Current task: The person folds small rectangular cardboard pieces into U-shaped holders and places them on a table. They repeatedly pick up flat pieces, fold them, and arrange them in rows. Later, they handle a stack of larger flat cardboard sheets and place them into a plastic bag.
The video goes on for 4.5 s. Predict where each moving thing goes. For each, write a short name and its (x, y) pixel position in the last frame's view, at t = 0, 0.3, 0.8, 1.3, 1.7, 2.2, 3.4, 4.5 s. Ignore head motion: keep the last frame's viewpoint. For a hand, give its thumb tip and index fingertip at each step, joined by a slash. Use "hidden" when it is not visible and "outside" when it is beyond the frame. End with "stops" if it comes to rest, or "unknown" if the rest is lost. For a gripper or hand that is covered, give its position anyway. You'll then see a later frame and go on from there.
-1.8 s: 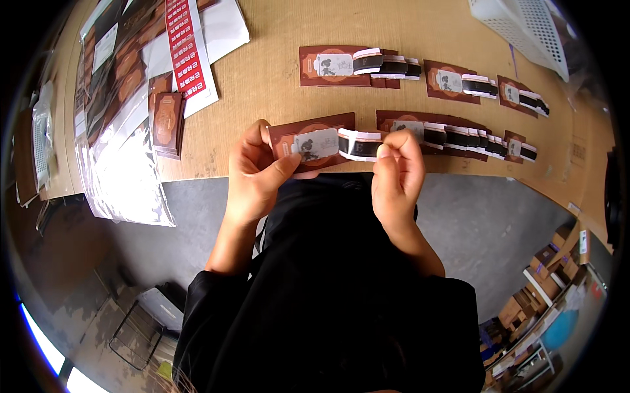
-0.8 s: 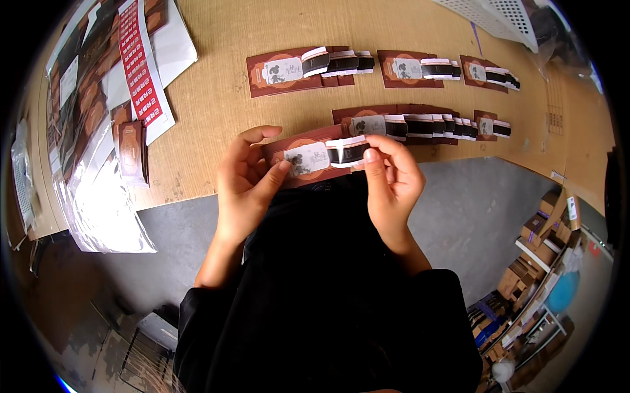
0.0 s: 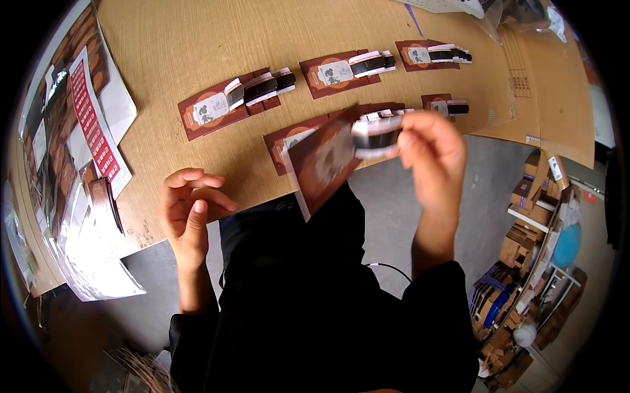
maroon card with peeled strip: (327, 159) (336, 71) (329, 72) (322, 76) stops
stack of maroon cards: (103, 204) (103, 204) (103, 204) (103, 204) (103, 204) (103, 204) (103, 204) (120, 224)
row of overlapping peeled maroon cards: (234, 100) (234, 100) (234, 100) (235, 98) (231, 101) (233, 99) (201, 111) (201, 111)
left hand: (200, 198)/(198, 170) (200, 197)/(195, 173) (201, 194)/(196, 174) (209, 130)/(197, 60) (205, 127)/(200, 66) (230, 120)/(232, 53) (120, 181)/(104, 176) (113, 217)/(115, 212)
right hand: (402, 136)/(400, 122) (394, 59)/(389, 55) (383, 67)/(381, 63) (410, 60)/(413, 57) (419, 87)/(420, 81) (412, 106)/(411, 98) (422, 138)/(418, 127) (370, 167)/(365, 154)

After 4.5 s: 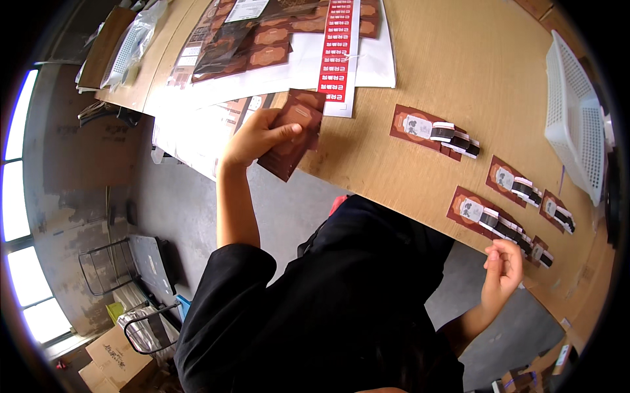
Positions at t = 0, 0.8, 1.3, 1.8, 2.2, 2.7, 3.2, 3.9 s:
maroon card with peeled strip: (290, 140) (311, 127) (305, 122) (461, 216) (456, 213) (446, 218) (445, 244) (440, 221)
stack of maroon cards: (295, 136) (317, 134) (329, 140) stops
left hand: (302, 126)/(296, 124) (311, 114)/(297, 117) (295, 103)/(298, 109) (438, 240)/(451, 216) (432, 232)/(447, 209) (434, 203)/(444, 199) (408, 243)/(432, 238) (417, 253)/(430, 250)
right hand: (494, 252)/(497, 242) (463, 247)/(467, 243) (448, 249)/(454, 243) (468, 227)/(481, 207) (456, 227)/(474, 201) (447, 241)/(462, 208) (455, 238)/(476, 210) (431, 243)/(452, 227)

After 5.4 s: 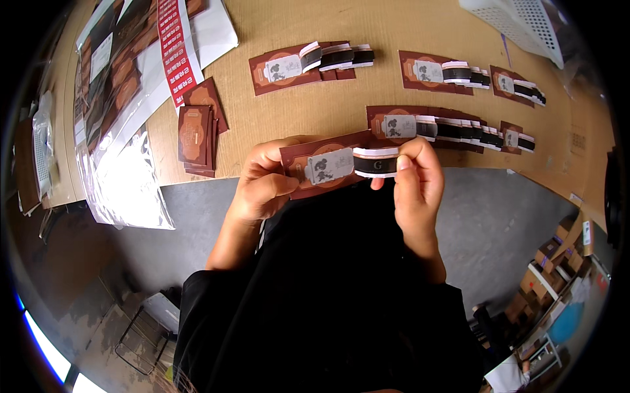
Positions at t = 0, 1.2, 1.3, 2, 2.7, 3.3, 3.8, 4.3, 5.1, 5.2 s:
maroon card with peeled strip: (329, 164) (330, 170) (331, 167) (519, 123) (505, 83) stops
maroon card with peeled strip: (193, 134) (193, 134) (193, 134) (193, 134) (193, 134) (193, 134) (197, 127) (201, 140) (338, 165) (341, 163)
left hand: (289, 189)/(319, 154) (320, 174)/(311, 170) (322, 172)/(314, 167) (262, 132)/(262, 124) (266, 133)/(268, 123) (179, 146)/(167, 141) (219, 143)/(180, 135) (197, 141)/(191, 156) (302, 169)/(304, 172) (305, 173)/(309, 170)
right hand: (400, 156)/(397, 169) (387, 171)/(388, 169) (389, 171)/(390, 169) (537, 138)/(531, 128) (524, 91)/(524, 88) (542, 137)/(543, 127) (497, 157)/(498, 141) (416, 162)/(413, 147) (373, 139)/(365, 125) (370, 139)/(370, 127)

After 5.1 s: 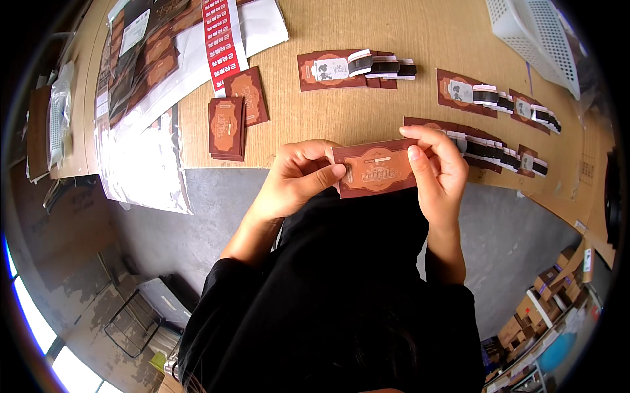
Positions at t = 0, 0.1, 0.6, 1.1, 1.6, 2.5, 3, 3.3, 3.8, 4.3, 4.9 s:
maroon card with peeled strip: (376, 168) (378, 166) (381, 153) (380, 144) (363, 148) (357, 149) (363, 149) (374, 152) (450, 173) (523, 183) (525, 164)
left hand: (343, 168)/(344, 171) (345, 172)/(348, 169) (360, 173)/(369, 165) (363, 164)/(366, 161) (328, 144)/(332, 146) (341, 154)/(332, 145) (342, 152)/(334, 141) (346, 155)/(340, 141) (426, 169)/(417, 149) (347, 121)/(341, 102) (336, 121)/(334, 106)
right hand: (411, 147)/(405, 134) (409, 147)/(410, 136) (376, 165)/(395, 140) (392, 150)/(398, 157) (428, 143)/(426, 146) (415, 150)/(417, 154) (424, 154)/(425, 156) (430, 166)/(436, 162) (484, 194)/(490, 191) (536, 206)/(539, 198) (540, 178)/(538, 179)

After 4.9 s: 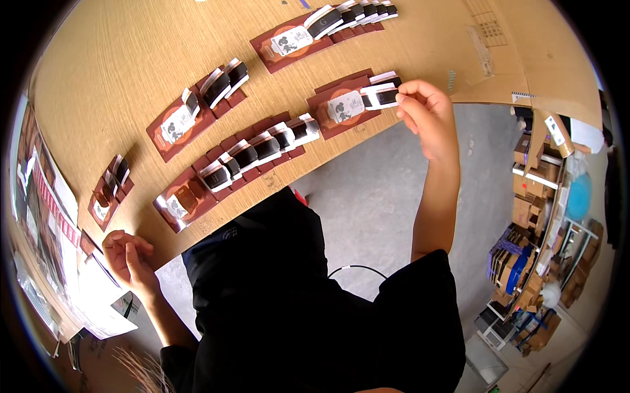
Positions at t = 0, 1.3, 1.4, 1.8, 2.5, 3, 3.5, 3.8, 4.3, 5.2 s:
maroon card with peeled strip: (344, 106) (348, 94) stops
maroon card with peeled strip: hidden hidden hidden hidden hidden hidden (149, 256) (146, 272) (144, 275) (131, 265)
maroon card with orange emblem: (98, 276) (98, 276) (98, 276) (101, 267) (96, 264) (94, 282) (111, 268) (89, 285) (97, 271) (97, 271)
left hand: (127, 243)/(122, 231) (116, 268)/(110, 268) (106, 275)/(100, 278) (114, 263)/(94, 269) (101, 262)/(87, 267) (89, 279)/(85, 267) (108, 273)/(109, 259) (91, 286)/(87, 277) (107, 284)/(95, 282) (139, 283)/(136, 277)
right hand: (401, 95)/(400, 97) (433, 120)/(431, 117) (423, 135)/(420, 134) (371, 148)/(367, 145) (231, 200)/(235, 204) (207, 245)/(209, 238) (154, 252)/(149, 237) (147, 256)/(141, 246) (136, 254)/(133, 250) (138, 272)/(124, 260)

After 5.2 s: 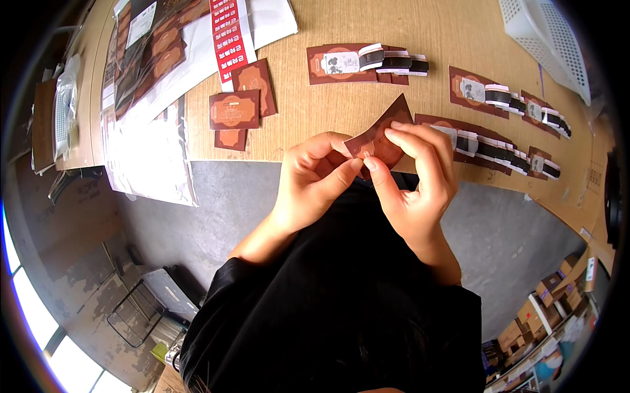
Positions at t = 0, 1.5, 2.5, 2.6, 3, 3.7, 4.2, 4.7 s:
maroon card with peeled strip: (381, 140) (362, 143) (440, 168) (470, 183) (537, 178) (528, 164) stops
left hand: (358, 164)/(361, 155) (326, 151)/(323, 146) (420, 176)/(417, 149) (445, 188)/(436, 150) (289, 106)/(288, 92) (247, 114)/(248, 107) (249, 117)/(250, 111) (253, 117)/(255, 112)
right hand: (376, 153)/(396, 132) (431, 137)/(428, 141) (477, 198)/(481, 202) (503, 203)/(504, 207) (558, 200)/(556, 205) (552, 173)/(549, 175) (556, 165)/(551, 168) (547, 158)/(564, 156)

